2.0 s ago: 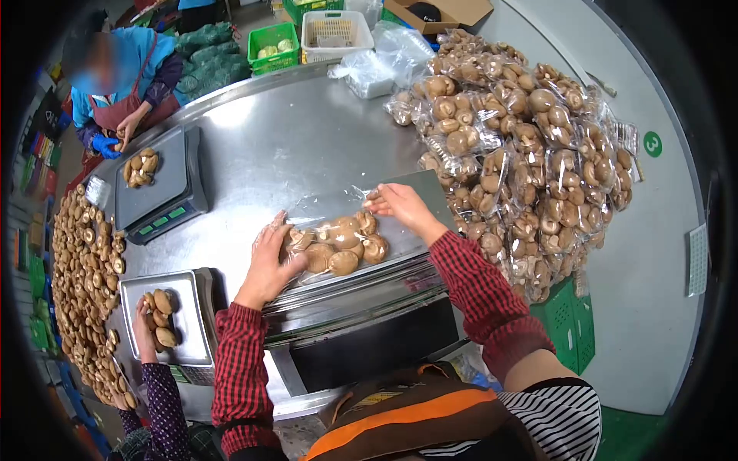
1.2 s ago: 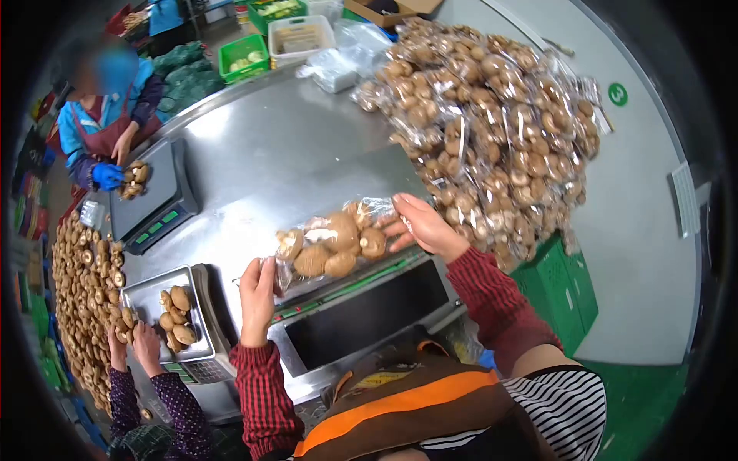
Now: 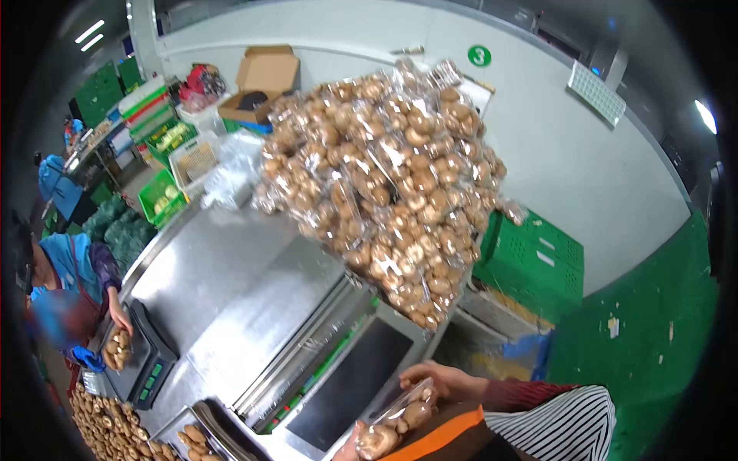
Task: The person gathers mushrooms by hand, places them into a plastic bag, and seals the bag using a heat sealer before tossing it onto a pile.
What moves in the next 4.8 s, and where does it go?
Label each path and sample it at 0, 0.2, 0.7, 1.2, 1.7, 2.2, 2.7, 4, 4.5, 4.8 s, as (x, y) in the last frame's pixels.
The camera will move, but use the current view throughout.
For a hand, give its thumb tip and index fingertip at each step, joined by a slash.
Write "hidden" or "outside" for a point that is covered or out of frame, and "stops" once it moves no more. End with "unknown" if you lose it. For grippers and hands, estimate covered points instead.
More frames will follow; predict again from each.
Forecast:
clear pack of brown mushrooms: (398, 422) (364, 385) (296, 83) hidden hidden hidden hidden hidden hidden hidden
clear pack of brown mushrooms: (116, 348) (116, 348) (116, 348) (203, 355) (245, 344) (244, 342) (239, 340) (351, 395) (391, 401) (363, 408)
left hand: (390, 410)/(417, 397) (349, 355)/(397, 336) (269, 350)/(274, 345) (217, 378)/(184, 391) (216, 366)/(207, 358) (241, 413)/(248, 428) (236, 366)/(205, 346) (297, 414)/(302, 426) (351, 384)/(359, 394) (325, 404)/(356, 391)
right hand: (423, 392)/(399, 389) (377, 347)/(366, 347) (305, 85)/(306, 93) (175, 345)/(170, 334) (254, 309)/(258, 292) (323, 322)/(340, 326) (246, 286)/(251, 297) (393, 355)/(399, 360) (394, 389)/(390, 394) (383, 392)/(363, 376)

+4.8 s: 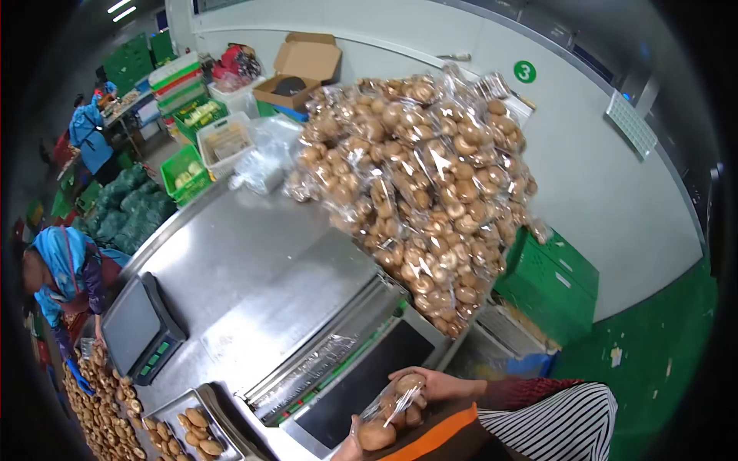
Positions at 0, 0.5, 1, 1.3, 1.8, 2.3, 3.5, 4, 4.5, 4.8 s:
clear pack of brown mushrooms: (392, 411) (333, 91) hidden hidden hidden hidden hidden hidden hidden hidden
clear pack of brown mushrooms: (199, 432) (199, 432) (199, 432) (201, 437) (249, 331) (287, 314) (291, 319) (290, 316) (354, 378) (395, 379)
left hand: (356, 405)/(387, 394) (255, 355)/(264, 349) (227, 457)/outside (223, 445)/(194, 458) (264, 362)/(209, 341) (268, 389)/(247, 390) (283, 351)/(242, 317) (251, 346)/(252, 355) (307, 405)/(315, 418) (338, 386)/(334, 399)
right hand: (409, 396)/(389, 378) (350, 86)/(352, 95) (178, 397)/(179, 387) (180, 426)/(182, 405) (244, 307)/(259, 288) (352, 297)/(364, 288) (279, 273)/(296, 279) (309, 277)/(313, 286) (391, 346)/(393, 355) (439, 344)/(439, 351)

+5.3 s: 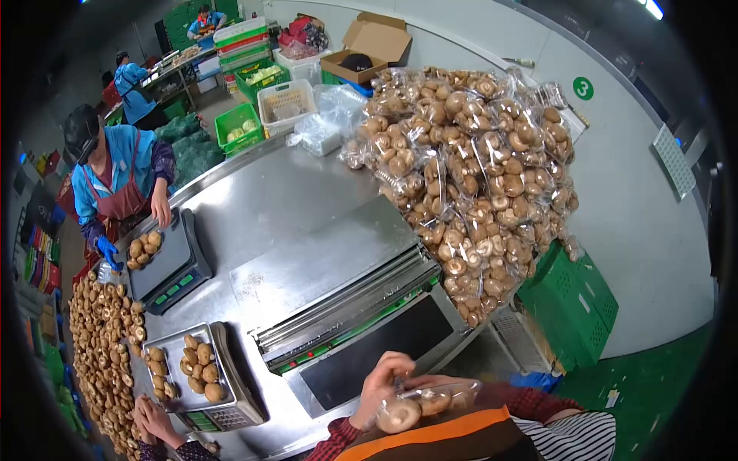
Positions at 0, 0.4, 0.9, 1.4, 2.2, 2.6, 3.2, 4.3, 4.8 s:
clear pack of brown mushrooms: (424, 405) (382, 346) (331, 194) (356, 195) stops
clear pack of brown mushrooms: (202, 368) (202, 368) (202, 368) (201, 373) (303, 270) (316, 267) (316, 267) (322, 278) (372, 345)
left hand: (402, 389)/(411, 363) (373, 332)/(399, 324) (246, 346)/(248, 343) (222, 393)/(179, 381) (312, 300)/(274, 264) (294, 306)/(257, 289) (224, 311)/(245, 330) (286, 299)/(284, 304) (317, 352)/(327, 367)
right hand: (421, 398)/(406, 403) (390, 327)/(372, 306) (303, 182)/(305, 175) (185, 357)/(185, 335) (312, 243)/(320, 234) (370, 241)/(371, 234) (405, 221)/(412, 236) (352, 243)/(351, 254) (423, 318)/(423, 329)

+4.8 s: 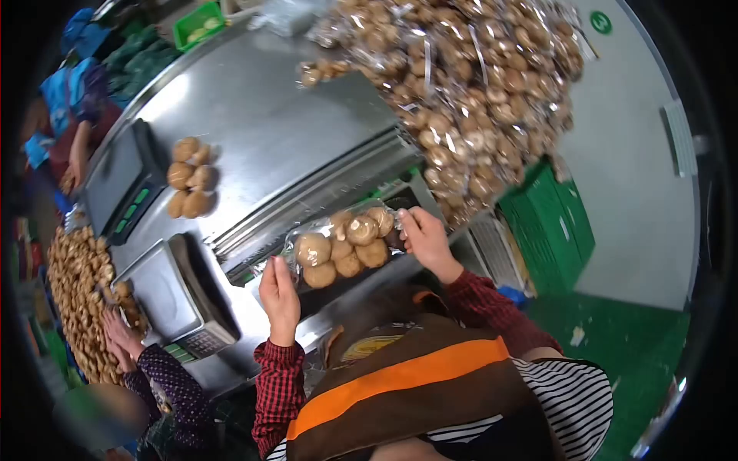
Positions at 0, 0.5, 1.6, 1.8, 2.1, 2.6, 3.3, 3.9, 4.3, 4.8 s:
clear pack of brown mushrooms: (344, 245) (404, 274) (306, 64) (304, 69) stops
clear pack of brown mushrooms: (190, 177) (190, 177) (190, 177) (188, 184) (251, 166) (269, 162) (268, 160) (271, 163) (299, 182) (371, 271)
left hand: (280, 258)/(292, 275) (370, 238)/(369, 254) (186, 265)/(174, 267) (207, 199)/(153, 213) (261, 186)/(220, 155) (243, 241)/(230, 255) (217, 161)/(220, 153) (235, 200)/(239, 195) (231, 201)/(242, 216) (308, 265)/(302, 280)
right hand: (404, 214)/(403, 227) (403, 288)/(397, 267) (228, 85)/(232, 76) (162, 164)/(160, 157) (251, 146)/(256, 129) (356, 171)/(379, 165) (296, 89)/(291, 99) (311, 136)/(329, 138) (354, 133)/(347, 144) (433, 241)/(433, 253)

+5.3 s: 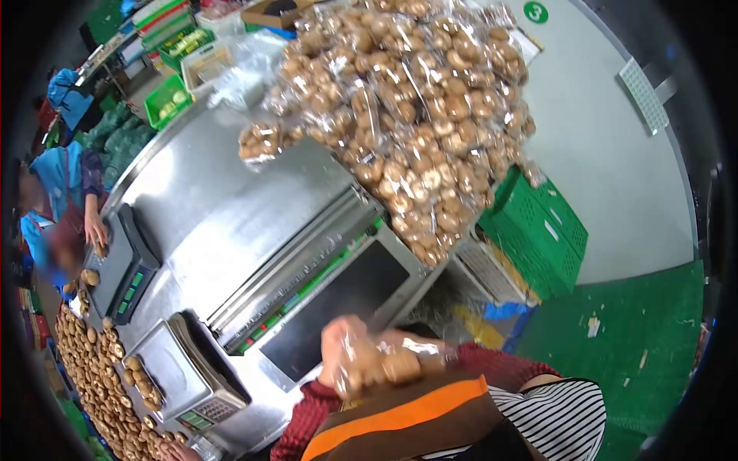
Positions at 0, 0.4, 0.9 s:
clear pack of brown mushrooms: (386, 364) (336, 345) (246, 111)
left hand: (356, 336)/(359, 338) (300, 321)/(342, 322) (176, 348)/(178, 343)
right hand: (371, 343)/(362, 346) (342, 304)/(332, 288) (248, 94)/(251, 87)

